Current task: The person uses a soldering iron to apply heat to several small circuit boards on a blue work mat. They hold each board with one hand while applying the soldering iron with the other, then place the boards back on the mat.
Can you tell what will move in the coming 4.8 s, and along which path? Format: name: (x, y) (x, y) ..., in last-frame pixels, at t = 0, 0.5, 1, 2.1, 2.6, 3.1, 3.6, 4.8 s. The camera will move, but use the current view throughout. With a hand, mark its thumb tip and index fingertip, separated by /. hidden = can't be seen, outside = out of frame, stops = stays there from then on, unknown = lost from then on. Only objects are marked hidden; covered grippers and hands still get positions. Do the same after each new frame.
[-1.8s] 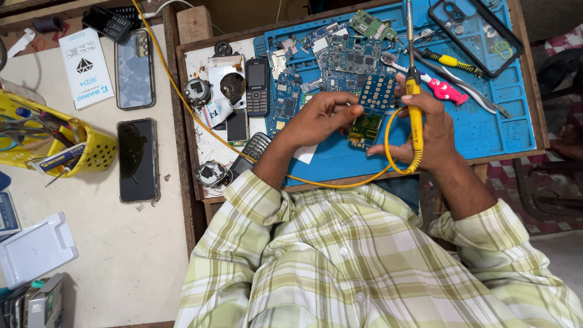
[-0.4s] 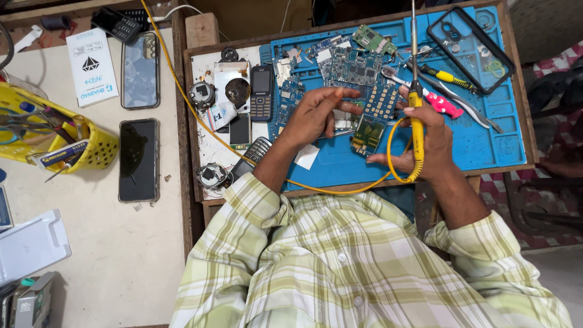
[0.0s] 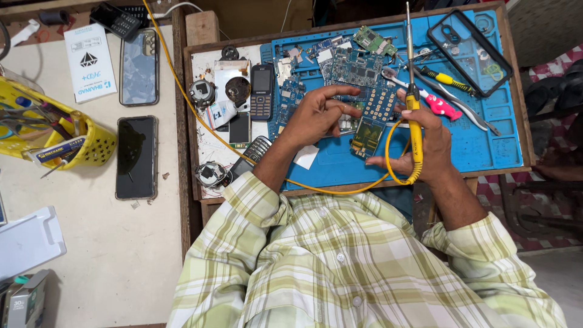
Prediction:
yellow soldering iron: (413, 100) (412, 102) (415, 102) (409, 104) (419, 101) (432, 97) (443, 95) (439, 97)
long blue circuit board with white label: (373, 121) (373, 124) (374, 123) (370, 126) (377, 123) (385, 118) (385, 108) (269, 48)
left hand: (338, 111)/(357, 90) (347, 99)/(360, 93) (341, 108)/(362, 91) (343, 98)/(359, 89) (364, 124)/(371, 96) (367, 142)/(380, 97) (363, 122)/(373, 95) (271, 64)/(296, 52)
right hand: (370, 163)/(408, 114) (369, 166)/(405, 114) (371, 166)/(410, 115) (369, 168)/(403, 116) (373, 166)/(416, 114) (381, 165)/(427, 111) (393, 158)/(440, 108) (452, 109)/(459, 91)

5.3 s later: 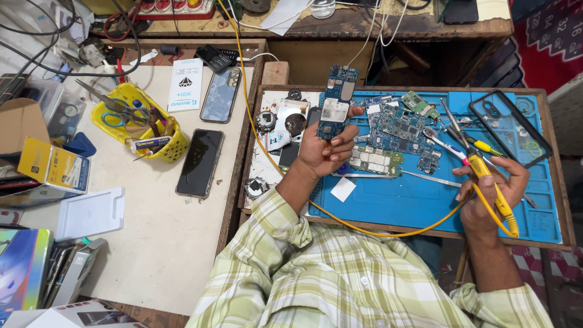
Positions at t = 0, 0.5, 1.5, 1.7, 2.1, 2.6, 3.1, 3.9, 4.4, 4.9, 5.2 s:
yellow soldering iron: (476, 163) (490, 161) (491, 170) (493, 170) (498, 165) (474, 176) (454, 182) (504, 166) (498, 166) (502, 166) (495, 171)
long blue circuit board with white label: (337, 102) (420, 188) (417, 189) (418, 189) (427, 176) (408, 193) (401, 193) (349, 119) (391, 127) (411, 112) (411, 112)
left hand: (337, 117)/(361, 112) (394, 158)/(420, 211) (381, 144)/(426, 192) (382, 143)/(427, 194) (411, 166)/(415, 183) (401, 178)/(396, 191) (397, 177)/(389, 192) (339, 121)/(340, 127) (366, 126)/(370, 140) (341, 147)/(337, 129) (348, 158)/(331, 129)
right hand: (488, 176)/(495, 163) (470, 196)/(487, 175) (467, 184)/(494, 183) (468, 185)/(498, 182) (477, 182)/(508, 176) (444, 201)/(477, 193) (430, 201)/(459, 194) (488, 179)/(504, 181) (484, 178)/(499, 181) (487, 182)/(504, 180) (480, 190)/(493, 186)

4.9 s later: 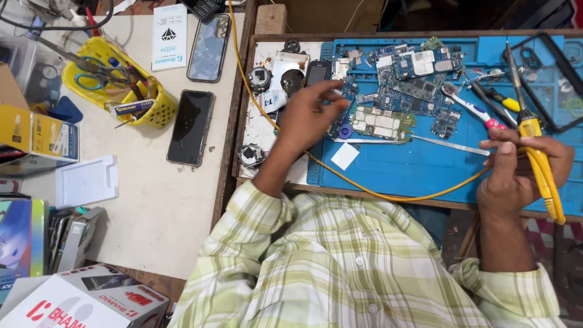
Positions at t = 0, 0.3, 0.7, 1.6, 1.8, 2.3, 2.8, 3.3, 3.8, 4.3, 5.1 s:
yellow soldering iron: (528, 128) (520, 134) (507, 139) (485, 188) (469, 188) (460, 183) (455, 182) (449, 182) (446, 182) (443, 182) (435, 186)
blue circuit board with small screen: (343, 105) (342, 100) (342, 100) (371, 117) (366, 123) (366, 123) (366, 124) (367, 122) (371, 124) (376, 122) (377, 121)
left hand: (343, 107)/(339, 85) (351, 119)/(333, 85) (350, 112)/(335, 83) (376, 130)/(379, 104) (381, 148)/(380, 108) (381, 141)/(378, 109) (381, 140)/(377, 109) (380, 138)/(375, 110) (380, 141)/(374, 114) (376, 140)/(374, 115) (374, 140)/(372, 114)
right hand: (508, 146)/(528, 143) (499, 156)/(515, 150) (484, 166)/(495, 155) (498, 205)/(511, 187) (478, 200)/(491, 184) (469, 192)/(477, 180) (463, 191)/(472, 180) (457, 192)/(464, 182) (454, 191)/(461, 181) (449, 192)/(455, 182) (437, 195)/(442, 187)

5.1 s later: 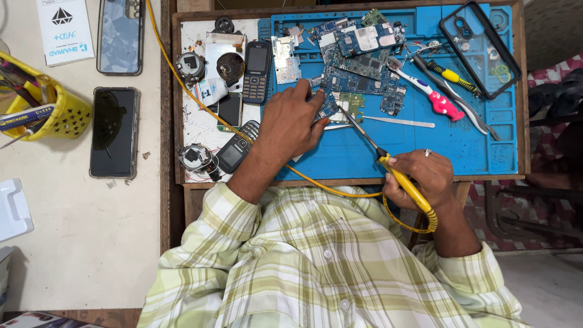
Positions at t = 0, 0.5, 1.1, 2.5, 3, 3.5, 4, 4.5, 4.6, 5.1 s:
yellow soldering iron: (387, 162) (388, 161) (386, 163) (377, 167) (399, 165) (415, 153) (428, 119) (384, 108) (383, 108) (385, 121)
blue circuit board with small screen: (325, 106) (323, 107) (322, 106) (321, 105) (318, 105) (308, 105) (330, 129) (337, 138) (336, 136) (334, 125)
white dotted keypad membrane: hidden hidden hidden hidden hidden (321, 89) (348, 117) (352, 128) (352, 125) (358, 131)
left hand: (325, 122)/(320, 95) (329, 124)/(319, 95) (327, 124)/(320, 91) (324, 123)/(321, 90) (324, 121)/(316, 90) (299, 83)/(323, 102) (330, 110)/(347, 119) (346, 120)/(357, 132) (346, 118)/(357, 130) (334, 104)/(348, 119)
right hand: (389, 171)/(393, 163) (391, 170)/(397, 161) (390, 173)/(398, 162) (377, 176)/(384, 170) (403, 174)/(414, 161) (424, 163)/(427, 152) (397, 138)/(406, 128) (360, 126)/(366, 112) (361, 126)/(364, 114) (373, 136)/(374, 134)

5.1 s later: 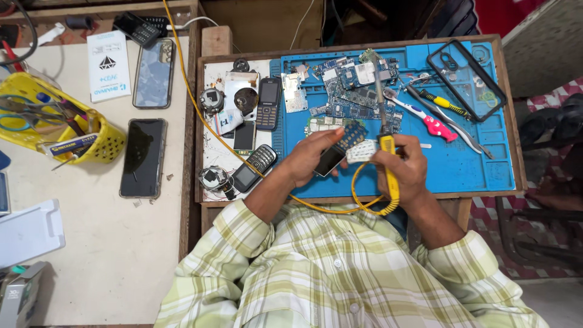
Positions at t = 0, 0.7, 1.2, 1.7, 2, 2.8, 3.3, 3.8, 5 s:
yellow soldering iron: (386, 143) (397, 83) (410, 70) (441, 111) (443, 128) (440, 172) (418, 187) (402, 198) (395, 199)
blue circuit board with small screen: (339, 149) (316, 119) (324, 123) (329, 132) (329, 136) (329, 141) (335, 141) stops
white dotted keypad membrane: (361, 152) (363, 111) (364, 79) (360, 83) (360, 83) (360, 83) (360, 83) hidden hidden
left hand: (338, 129)/(352, 143) (318, 112)/(326, 114) (334, 133)/(324, 112) (331, 151)/(328, 114) (332, 154)/(328, 118) (335, 160)/(323, 124) (339, 162)/(335, 122) (338, 159)/(332, 133) (338, 159)/(332, 133)
right hand: (375, 157)/(376, 155) (388, 97)/(389, 92) (392, 87)/(394, 76) (428, 124)/(431, 118) (430, 142)/(435, 135) (447, 181)/(461, 169) (419, 194)/(428, 184) (403, 202)/(409, 197) (398, 205)/(400, 197)

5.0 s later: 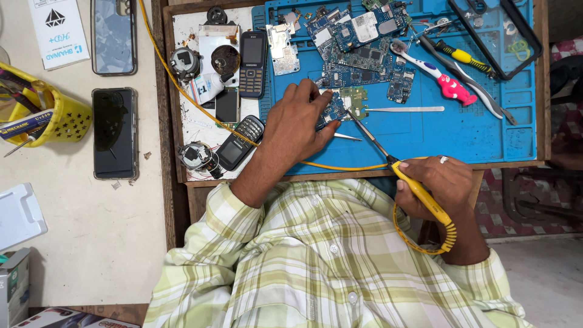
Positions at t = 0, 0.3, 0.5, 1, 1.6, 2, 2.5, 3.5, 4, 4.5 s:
yellow soldering iron: (399, 169) (389, 173) (385, 174) (381, 176) (382, 172) stops
right hand: (402, 176)/(404, 168) (392, 180)/(392, 173) (386, 184)/(388, 177) (378, 184)/(381, 177) (380, 181)/(382, 174) (378, 178)/(384, 173) (376, 175)/(387, 170) (378, 181)/(382, 170) stops

